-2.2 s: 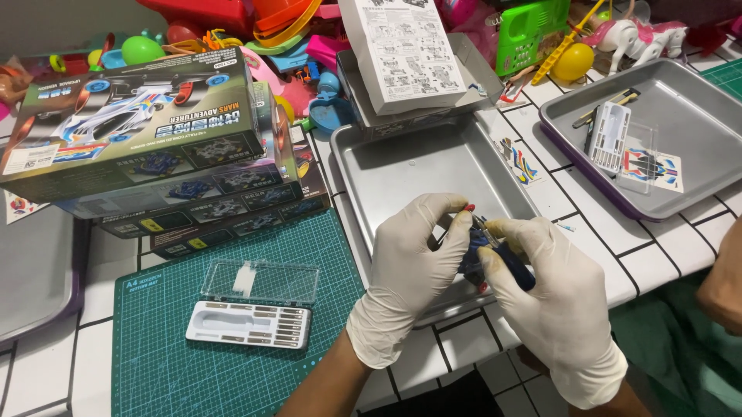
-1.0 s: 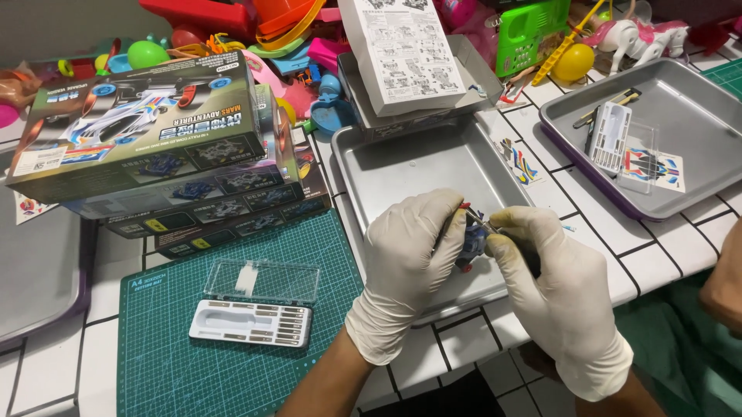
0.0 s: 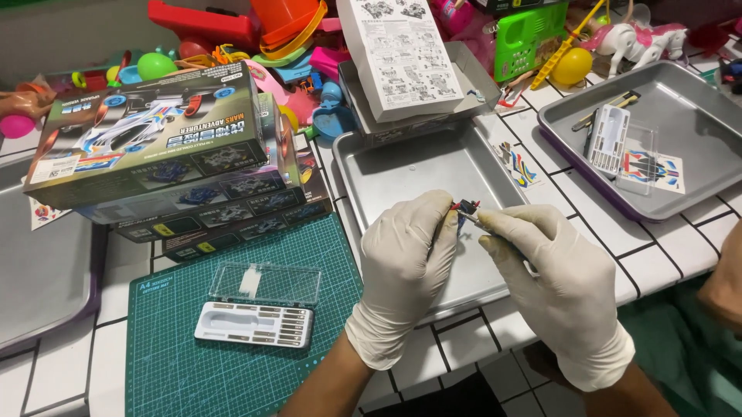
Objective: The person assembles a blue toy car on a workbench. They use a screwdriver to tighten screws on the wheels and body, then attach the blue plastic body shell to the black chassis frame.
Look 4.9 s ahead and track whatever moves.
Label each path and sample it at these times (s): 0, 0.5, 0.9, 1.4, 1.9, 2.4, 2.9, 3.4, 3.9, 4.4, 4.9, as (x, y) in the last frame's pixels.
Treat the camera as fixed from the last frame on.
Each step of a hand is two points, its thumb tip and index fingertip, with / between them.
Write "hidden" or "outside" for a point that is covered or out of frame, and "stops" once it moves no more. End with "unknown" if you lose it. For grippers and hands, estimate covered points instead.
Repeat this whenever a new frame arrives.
black toy car chassis with red rollers: (463, 213) (446, 228) (444, 237) (454, 247) (466, 258) (469, 263) (470, 265) (466, 266) (470, 265) (467, 269) (466, 271)
blue plastic car body shell: (456, 228) (456, 229) (454, 237) (469, 244) (478, 253) (481, 259) (481, 260) (480, 261) (483, 262) (480, 266) (478, 267)
blue-handled screwdriver: (501, 235) (496, 233) (501, 219) (528, 223) (534, 230) (533, 229) (528, 226) stops
left hand: (451, 215)/(450, 199) (440, 209)/(436, 194) (436, 206)/(440, 196) (454, 214)/(459, 213) (461, 220)/(465, 230) (464, 225)/(480, 227) (464, 228)/(467, 227) (463, 227)/(469, 231) stops
right hand: (490, 238)/(482, 212) (490, 231)/(482, 211) (488, 217)/(480, 197) (511, 230)/(513, 212) (521, 242)/(519, 218) (529, 241)/(522, 217) (532, 234)/(519, 215) (527, 234)/(520, 217) (516, 233)/(519, 214) (526, 234)/(520, 214) (524, 239)/(530, 218)

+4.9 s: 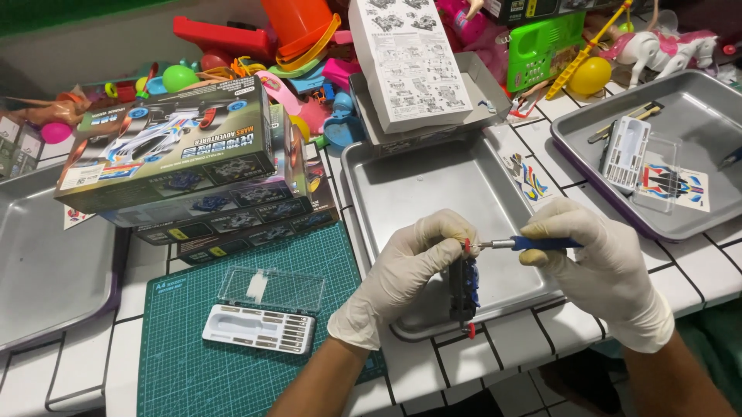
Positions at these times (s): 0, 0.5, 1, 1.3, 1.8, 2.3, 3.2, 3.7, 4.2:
black toy car chassis with red rollers: (461, 287) (463, 288) (458, 291) (457, 291) (455, 295) (453, 297) (450, 296) (449, 297) (454, 306)
blue plastic car body shell: (473, 284) (475, 284) (470, 287) (468, 287) (468, 293) (466, 295) (463, 295) (463, 296) (468, 304)
blue-handled screwdriver: (526, 243) (527, 244) (527, 248) (528, 248) (527, 256) (525, 260) (522, 260) (527, 262) (533, 270)
left hand: (460, 243)/(468, 252) (460, 244)/(468, 255) (461, 245)/(467, 258) (460, 246)/(467, 259) (461, 248)/(471, 264) (460, 248)/(469, 256) (460, 247)/(469, 260) (462, 249)/(471, 257) (468, 257)/(475, 277)
right hand: (525, 257)/(531, 236) (537, 246)/(526, 237) (520, 262)/(528, 235) (516, 276)/(526, 228) (520, 268)/(527, 239) (515, 275)/(527, 247) (511, 276)/(516, 245) (502, 295)/(514, 242) (509, 285)/(512, 267)

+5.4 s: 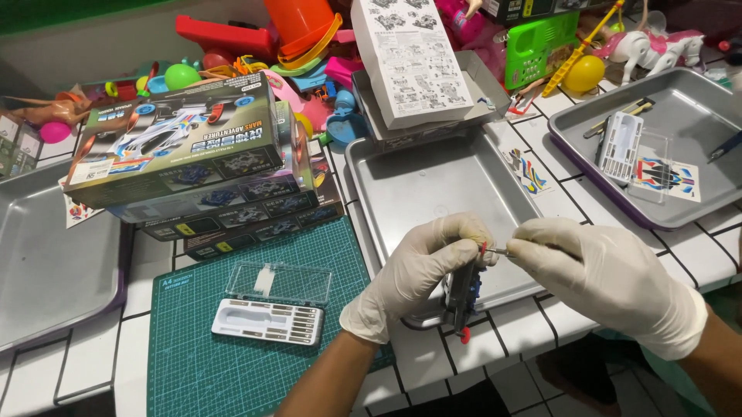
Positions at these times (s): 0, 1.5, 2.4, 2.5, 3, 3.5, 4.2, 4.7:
blue-handled screwdriver: (527, 255) (519, 258) (510, 261) (509, 259) (543, 263) (512, 258) (515, 261) (519, 266)
right hand: (541, 258)/(511, 244) (522, 267)/(519, 246) (524, 266)/(511, 256) (520, 265)/(530, 268) (515, 279)/(517, 266) (526, 266)/(535, 265) (552, 259)/(517, 254) (516, 277)/(518, 276)

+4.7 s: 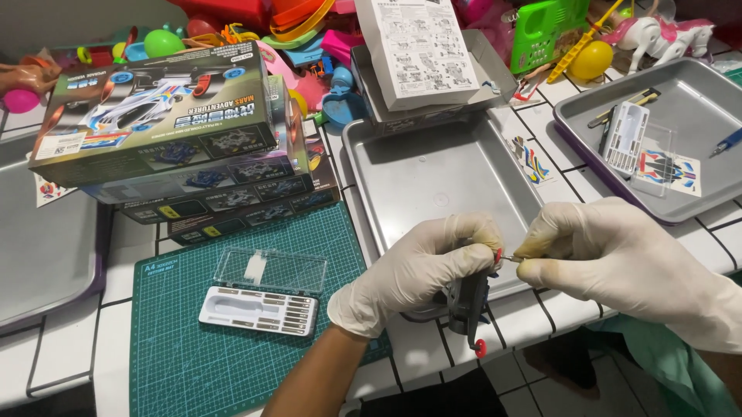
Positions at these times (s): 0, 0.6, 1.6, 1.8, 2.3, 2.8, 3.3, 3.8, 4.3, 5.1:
black toy car chassis with red rollers: (471, 300) (437, 248) (479, 215) (500, 195) (453, 169) (452, 169) (442, 174) (464, 172) (483, 183) (459, 174)
blue plastic car body shell: hidden (449, 248) hidden hidden hidden hidden hidden (457, 160) (477, 167) (456, 169)
blue-handled screwdriver: (525, 259) (481, 221) hidden hidden (494, 242) stops
left hand: (492, 250)/(492, 264) (440, 199)/(447, 213) (404, 175)/(431, 171) (438, 200)/(438, 170) (431, 178)/(425, 162) (430, 178)/(401, 146) (441, 182)/(434, 176) (442, 188)/(429, 150) (459, 213)/(427, 131) (422, 178)/(395, 125)
right hand: (522, 271)/(524, 271) (475, 236)/(470, 211) (479, 250)/(451, 216) (531, 215)/(469, 183) (479, 171)/(453, 176) (475, 177)/(447, 172) (471, 182)/(456, 156) (499, 169)/(467, 114) (554, 168)/(498, 135) (491, 195)/(508, 110)

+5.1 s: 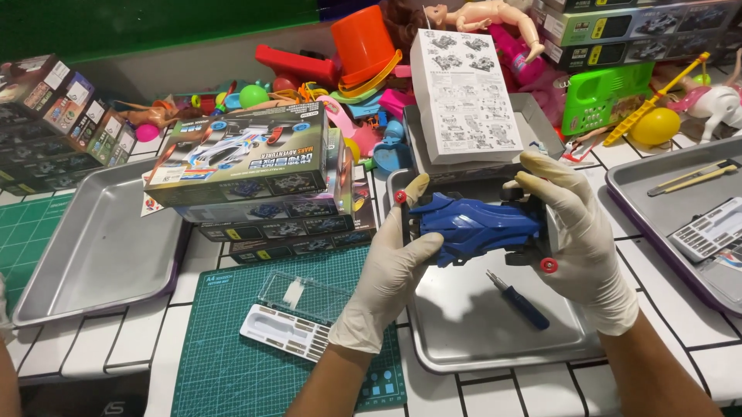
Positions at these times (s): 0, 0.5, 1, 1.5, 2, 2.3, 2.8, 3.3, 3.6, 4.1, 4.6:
black toy car chassis with red rollers: (478, 232) (472, 228) (473, 226) (473, 224) (475, 227) (470, 223) (464, 222) (488, 241) (475, 229) (492, 229) (422, 218)
blue plastic car body shell: (475, 227) (471, 225) (469, 224) (471, 223) (472, 226) (468, 222) (462, 223) (486, 251) (474, 235) (492, 222) (423, 210)
left hand: (442, 232)/(427, 180) (432, 227)/(424, 185) (424, 225)/(415, 182) (430, 225)/(428, 195) (430, 227)/(428, 191) (428, 225)/(425, 193) (430, 226)/(416, 189) (452, 266)/(430, 207) (443, 246)/(426, 199) (435, 238)/(460, 209) (417, 218)/(418, 197)
right hand: (505, 256)/(525, 179) (518, 254)/(543, 162) (510, 254)/(537, 165) (516, 255)/(543, 176) (518, 258)/(544, 183) (514, 252)/(535, 176) (508, 251)/(526, 164) (523, 267)/(549, 193) (516, 254)/(536, 188) (512, 186)/(508, 150) (480, 246)/(495, 234)

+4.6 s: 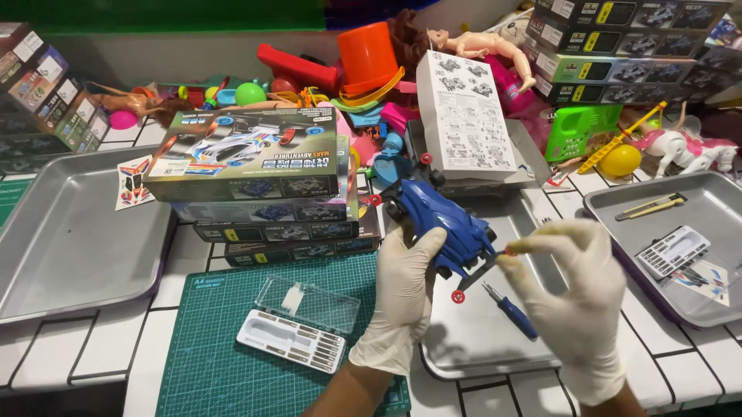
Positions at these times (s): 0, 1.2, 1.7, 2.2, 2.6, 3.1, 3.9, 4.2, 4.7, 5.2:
black toy car chassis with red rollers: (443, 227) (441, 227) (433, 226) (425, 219) (428, 223) (441, 232) (447, 233) (434, 223) (449, 237) (459, 261)
blue plastic car body shell: (444, 220) (441, 221) (434, 222) (426, 215) (431, 219) (443, 229) (486, 210) (505, 233) (497, 279) hidden
small black body clip: hidden (483, 251) (474, 257) (471, 314) (482, 310) (482, 310) (482, 310) (482, 310) (482, 310) hidden
left hand: (441, 227)/(437, 207) (442, 227)/(448, 216) (441, 227)/(424, 199) (417, 220)/(402, 200) (418, 217)/(397, 208) (426, 223)/(432, 202) (437, 226)/(423, 218) (412, 221)/(404, 210) (431, 222)/(453, 213) (458, 231)/(457, 227)
right hand: (502, 256)/(519, 246) (488, 256)/(498, 246) (488, 251)/(491, 253) (479, 315)/(477, 309) (509, 289)/(490, 276) (458, 267)/(475, 215) (540, 223)/(540, 221) (529, 247)/(540, 248) (505, 244)/(501, 232) (468, 260)/(475, 246)

